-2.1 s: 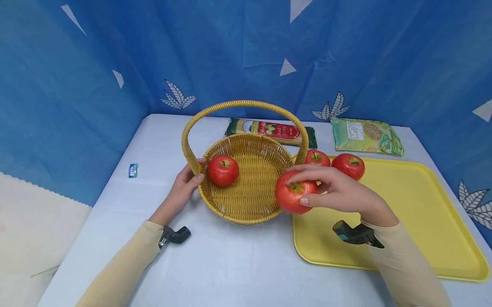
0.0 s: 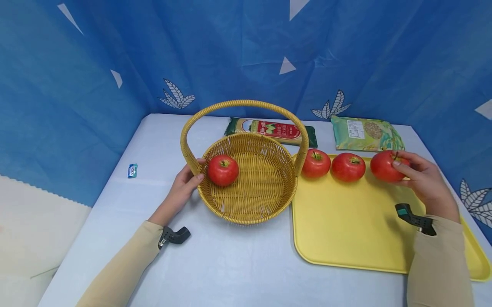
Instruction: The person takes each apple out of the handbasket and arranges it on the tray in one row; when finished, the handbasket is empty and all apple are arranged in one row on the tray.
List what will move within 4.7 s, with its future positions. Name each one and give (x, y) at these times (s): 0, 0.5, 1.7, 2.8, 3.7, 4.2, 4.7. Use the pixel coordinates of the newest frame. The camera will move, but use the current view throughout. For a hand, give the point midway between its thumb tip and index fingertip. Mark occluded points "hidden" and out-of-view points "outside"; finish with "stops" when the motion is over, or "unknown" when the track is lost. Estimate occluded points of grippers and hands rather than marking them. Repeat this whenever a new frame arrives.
right hand: (395, 157) (389, 162) (392, 160) (412, 144) (311, 176) (248, 182) (228, 165)

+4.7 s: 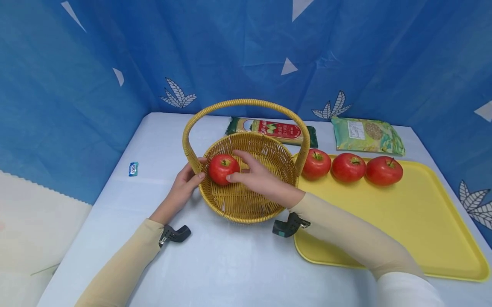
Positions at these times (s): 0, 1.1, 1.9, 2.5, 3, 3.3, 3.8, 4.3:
red apple: (224, 170) (221, 176) (221, 183) (223, 187) (224, 193) stops
right hand: (229, 164) (220, 175) (215, 185) (215, 188) (215, 191) stops

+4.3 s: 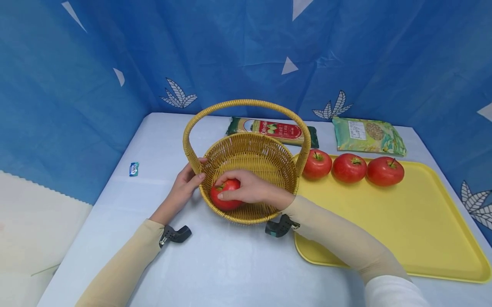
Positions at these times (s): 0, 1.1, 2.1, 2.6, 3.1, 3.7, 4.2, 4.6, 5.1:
red apple: (227, 194) (267, 187) (367, 179) (418, 166) (427, 161) (426, 167) (419, 173) stops
right hand: (216, 194) (261, 186) (370, 175) (431, 154) (441, 148) (440, 155) (428, 159) (427, 161) (428, 163)

